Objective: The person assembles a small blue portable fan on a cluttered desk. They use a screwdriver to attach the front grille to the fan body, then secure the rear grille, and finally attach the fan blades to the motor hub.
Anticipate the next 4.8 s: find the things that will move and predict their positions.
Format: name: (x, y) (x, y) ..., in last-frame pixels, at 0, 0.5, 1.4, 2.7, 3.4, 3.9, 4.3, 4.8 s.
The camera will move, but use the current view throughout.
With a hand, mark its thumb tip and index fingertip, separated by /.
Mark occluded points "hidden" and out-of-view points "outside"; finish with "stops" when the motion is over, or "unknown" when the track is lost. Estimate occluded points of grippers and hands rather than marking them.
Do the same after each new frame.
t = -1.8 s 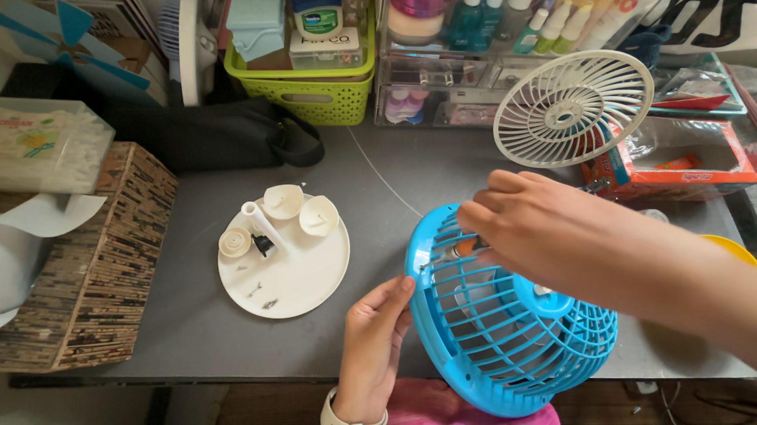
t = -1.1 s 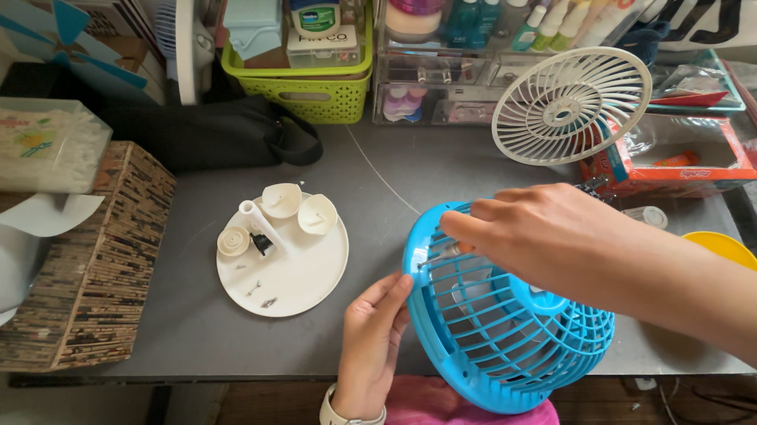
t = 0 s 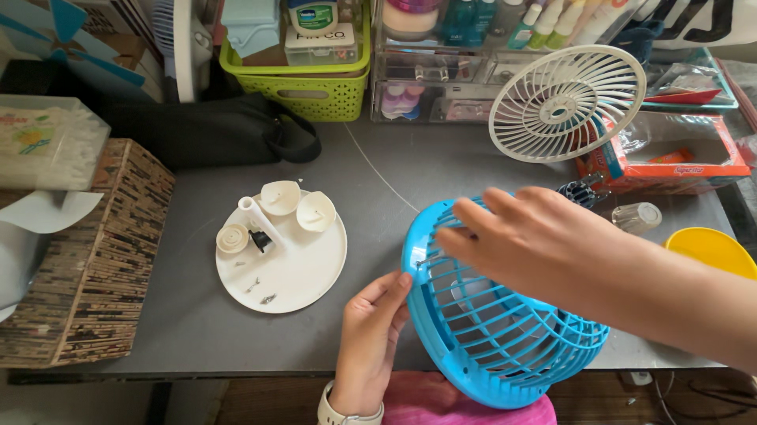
orange and black screwdriver: hidden hidden hidden (434, 264) (461, 251) stops
right hand: (491, 260)/(472, 237) (490, 257)/(463, 232) (465, 278)/(469, 255) (468, 276)/(468, 253) (473, 263)/(473, 244) (477, 262)/(474, 243) stops

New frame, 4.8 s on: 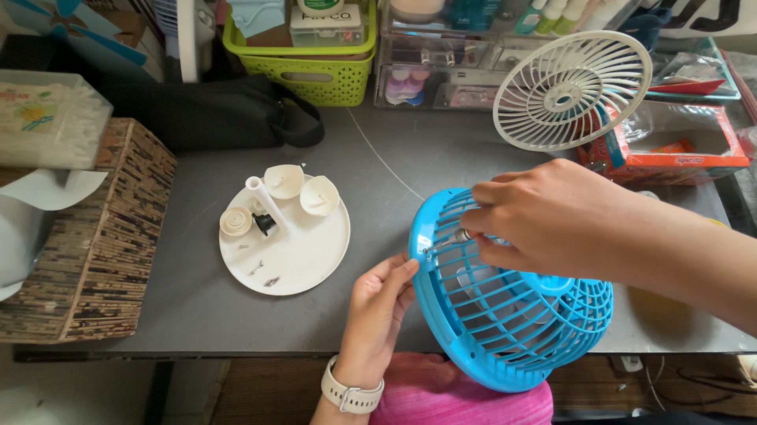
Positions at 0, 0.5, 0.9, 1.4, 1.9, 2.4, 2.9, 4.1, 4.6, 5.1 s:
blue plastic fan body: (511, 292) (509, 291) (508, 291) (509, 291) (511, 292) (510, 290) (507, 290) (524, 272) (550, 287) (476, 329)
orange and black screwdriver: (468, 234) (468, 234) (460, 235) (462, 233) (452, 230) (434, 238) (424, 247) (662, 275) (653, 306) (642, 346)
left hand: (412, 264)/(423, 254) (411, 264)/(423, 254) (410, 264)/(423, 255) (411, 264)/(423, 254) (412, 264)/(424, 256) (409, 264)/(420, 255) (408, 266)/(421, 256) (408, 271)/(420, 272) (444, 244)/(455, 243) (414, 257)/(429, 256)
right hand: (485, 251)/(475, 227) (485, 245)/(491, 223) (503, 245)/(481, 220) (479, 250)/(477, 221) (475, 243)/(467, 222) (444, 247)/(444, 241) (430, 255)/(433, 245) (649, 283)/(642, 288) (616, 360)/(654, 316) outside

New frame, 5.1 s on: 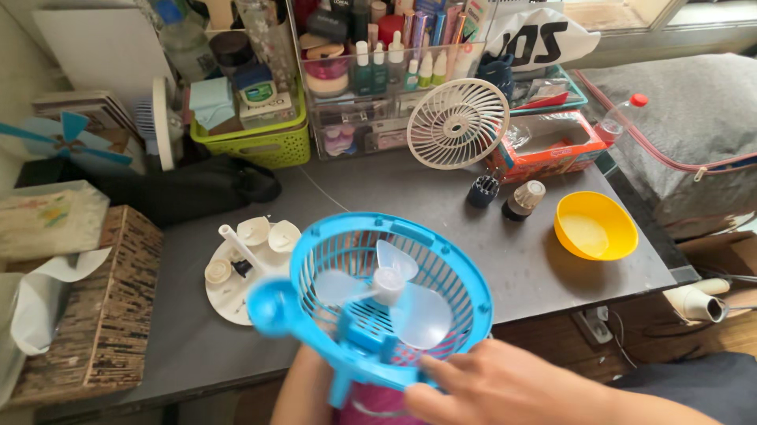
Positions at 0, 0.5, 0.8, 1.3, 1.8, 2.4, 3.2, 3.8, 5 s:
blue plastic fan body: (386, 295) (422, 274) (430, 276) (437, 269) (441, 270) (426, 239) (418, 234) (414, 217) (384, 223)
orange and black screwdriver: (539, 296) (526, 333) (539, 324) (544, 319) (543, 323) (547, 281) (535, 274) (518, 265) (358, 279)
left hand: (365, 271)/(379, 268) (354, 231)/(366, 228) (343, 242)/(345, 239) (246, 316)/(245, 310) (321, 267)/(312, 255) (357, 270)/(367, 271) (355, 266)/(362, 249) (330, 248)/(344, 247) (347, 299)/(365, 295)
right hand: (444, 406)/(438, 390) (529, 328)/(514, 307) (536, 327)/(519, 308) (529, 333)/(522, 309) (529, 333)/(512, 301) (517, 281)/(541, 264) (519, 287)/(522, 264) (496, 264)/(503, 252) (363, 293)/(371, 286)

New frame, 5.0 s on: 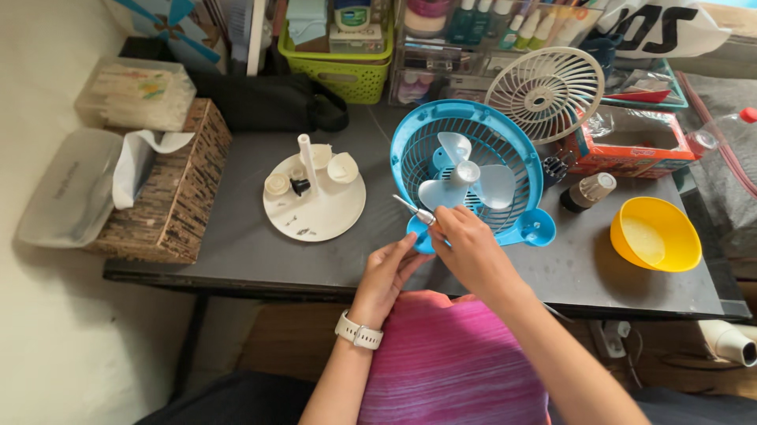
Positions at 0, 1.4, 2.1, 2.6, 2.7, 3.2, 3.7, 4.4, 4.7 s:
blue plastic fan body: (466, 172) (457, 175) (458, 173) (458, 173) (459, 173) (462, 176) (500, 186) (563, 242) (569, 241)
orange and black screwdriver: (431, 220) (430, 216) (415, 224) (427, 220) (418, 226) (469, 238) (560, 253) (700, 265) (574, 305)
left hand: (409, 238)/(425, 240) (403, 237)/(427, 239) (404, 236)/(427, 240) (404, 236)/(427, 240) (404, 236)/(428, 239) (422, 242)/(441, 245) (501, 272)/(494, 243) (572, 279)/(575, 229) (576, 272)/(580, 225)
right hand: (431, 234)/(442, 229) (432, 235)/(445, 225) (425, 239)/(431, 231) (431, 238)/(444, 230) (429, 242)/(434, 236) (460, 268)/(465, 233) (532, 270)/(538, 224) (662, 275)/(644, 282) (582, 323)/(563, 319)

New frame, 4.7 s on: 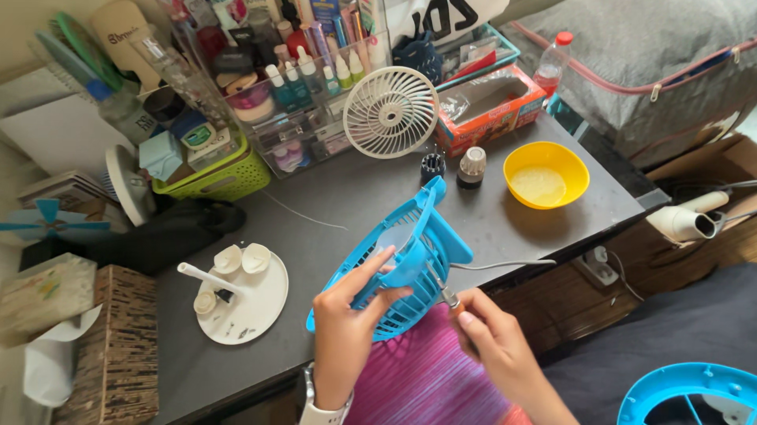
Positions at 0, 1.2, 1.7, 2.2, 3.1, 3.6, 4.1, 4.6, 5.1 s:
blue plastic fan body: (388, 266) (366, 265) (355, 268) (358, 269) stops
left hand: (407, 289)/(389, 248) (415, 311)/(401, 262) (408, 315)/(395, 268) (415, 316)/(399, 274) (413, 315)/(400, 274) (413, 313)/(399, 271) stops
right hand: (463, 316)/(451, 319) (462, 323)/(460, 319) (456, 325)/(457, 318) (452, 325)/(455, 312) (455, 325)/(448, 317) (448, 324)/(451, 309) (454, 321)/(459, 314) (449, 324)/(449, 315) (456, 320)/(453, 321)

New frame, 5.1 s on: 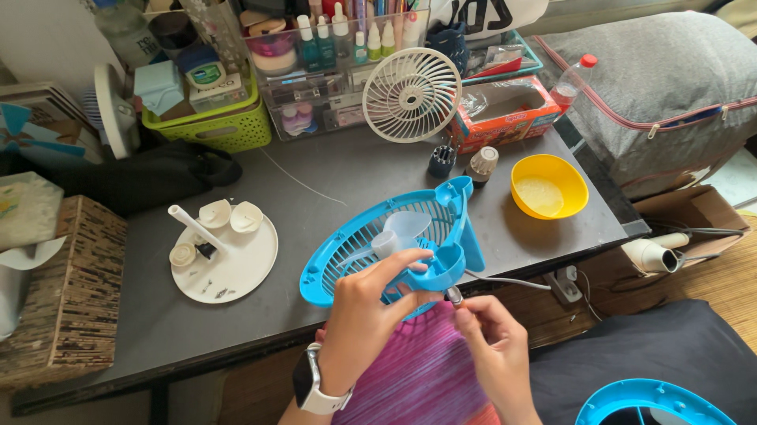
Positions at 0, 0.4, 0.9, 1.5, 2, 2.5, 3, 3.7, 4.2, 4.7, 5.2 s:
blue plastic fan body: (390, 246) (388, 245) (388, 246) (389, 245) (387, 247) (386, 246) (385, 248) (385, 251) (384, 242) (415, 255) (400, 222)
orange and black screwdriver: (458, 301) (465, 310) (461, 314) (456, 299) (455, 300) (454, 299) (452, 298) (450, 303) (473, 292) (487, 203) (438, 99)
left hand: (436, 297)/(426, 252) (437, 299)/(419, 244) (436, 296)/(418, 244) (435, 294)/(413, 241) (433, 292)/(415, 243) (429, 295)/(420, 251) (427, 293)/(421, 248) (425, 292)/(420, 246) (411, 264)/(400, 221) (413, 236)/(417, 204) (357, 143)/(375, 152)
right hand: (463, 314)/(458, 314) (458, 317)/(463, 313) (471, 307)/(445, 312) (466, 315)/(454, 309) (462, 315)/(450, 308) (463, 315)/(450, 304) (457, 313)/(448, 301) (448, 318)/(452, 300) (464, 304)/(460, 296) (442, 232)/(446, 201) (406, 159)/(444, 136)

